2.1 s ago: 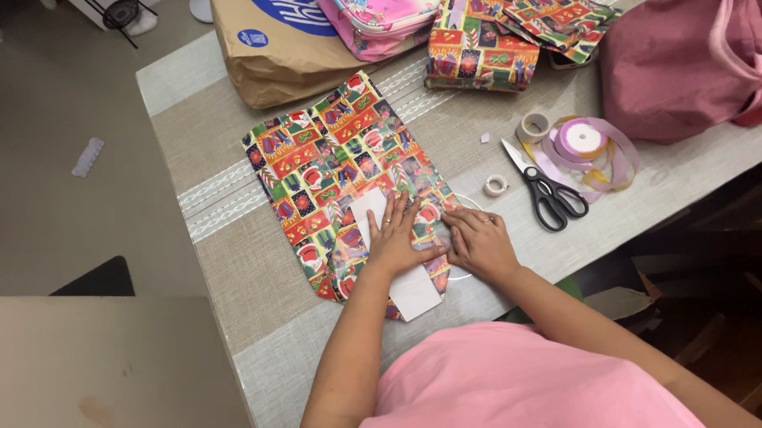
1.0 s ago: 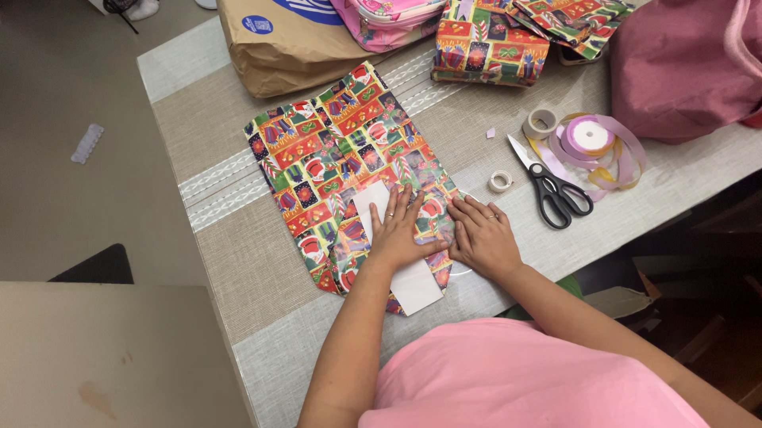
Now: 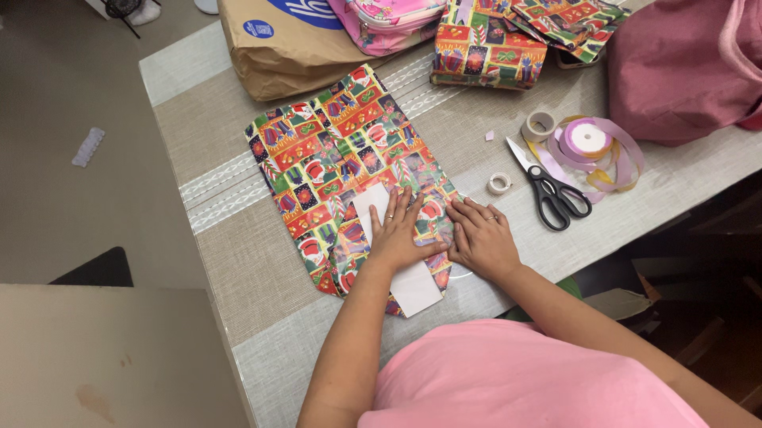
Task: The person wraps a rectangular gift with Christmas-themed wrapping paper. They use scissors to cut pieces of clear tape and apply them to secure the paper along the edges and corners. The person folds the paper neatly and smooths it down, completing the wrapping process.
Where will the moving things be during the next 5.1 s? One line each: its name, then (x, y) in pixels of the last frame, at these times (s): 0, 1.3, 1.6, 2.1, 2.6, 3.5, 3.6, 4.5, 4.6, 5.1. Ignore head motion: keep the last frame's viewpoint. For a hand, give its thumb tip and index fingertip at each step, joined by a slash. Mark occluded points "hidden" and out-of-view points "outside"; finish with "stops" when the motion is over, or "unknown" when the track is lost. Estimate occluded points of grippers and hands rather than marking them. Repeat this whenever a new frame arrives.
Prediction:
left hand: (448, 251)/(420, 193) (453, 254)/(452, 218) (453, 254)/(452, 219) (452, 252)/(454, 225) (452, 253)/(459, 222) (448, 263)/(462, 228) (449, 265)/(463, 232) (441, 303)/(457, 251) (441, 303)/(457, 250) (461, 230)/(449, 205)
right hand: (457, 230)/(451, 208) (455, 217)/(452, 202) (453, 212)/(451, 202) (452, 208)/(451, 199) (461, 213)/(449, 203) (461, 210)/(452, 202) (462, 210)/(452, 201) (462, 210)/(453, 200) (464, 206)/(452, 199) (459, 236)/(452, 213)

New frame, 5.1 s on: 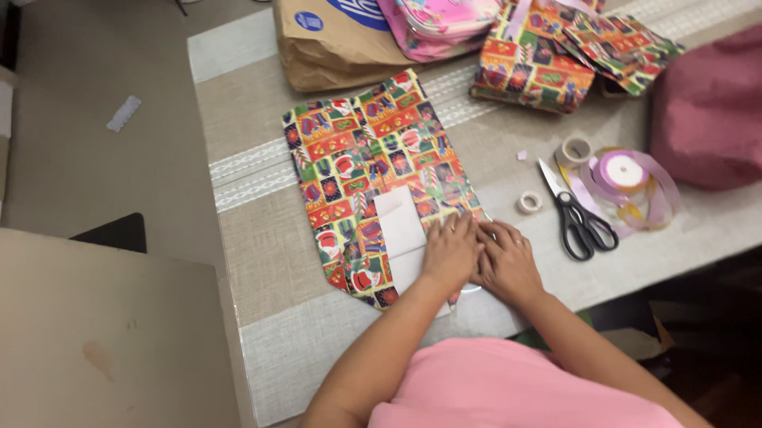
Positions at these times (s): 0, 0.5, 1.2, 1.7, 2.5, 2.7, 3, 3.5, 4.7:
left hand: (481, 247)/(472, 220) (469, 233)/(455, 204) (459, 223)/(448, 192) (457, 223)/(444, 193) (459, 220)/(445, 190) (459, 221)/(445, 191) (458, 221)/(444, 191) (459, 223)/(439, 185) (459, 223)/(441, 184)

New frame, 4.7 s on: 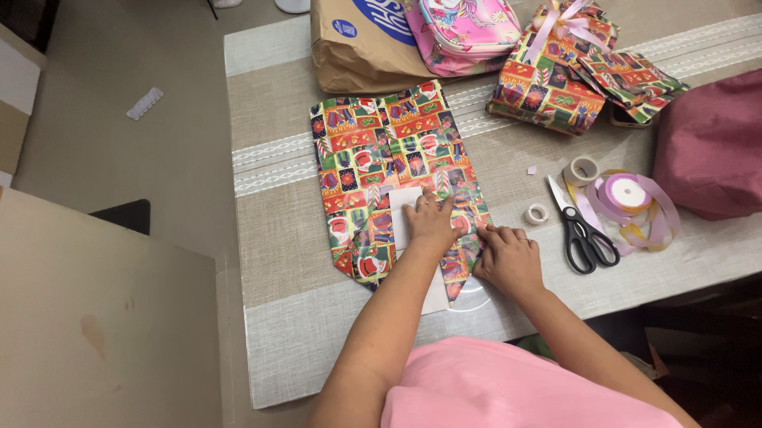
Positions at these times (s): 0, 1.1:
left hand: (466, 232)/(450, 194) (385, 253)/(391, 230)
right hand: (489, 251)/(483, 230) (452, 227)/(444, 205)

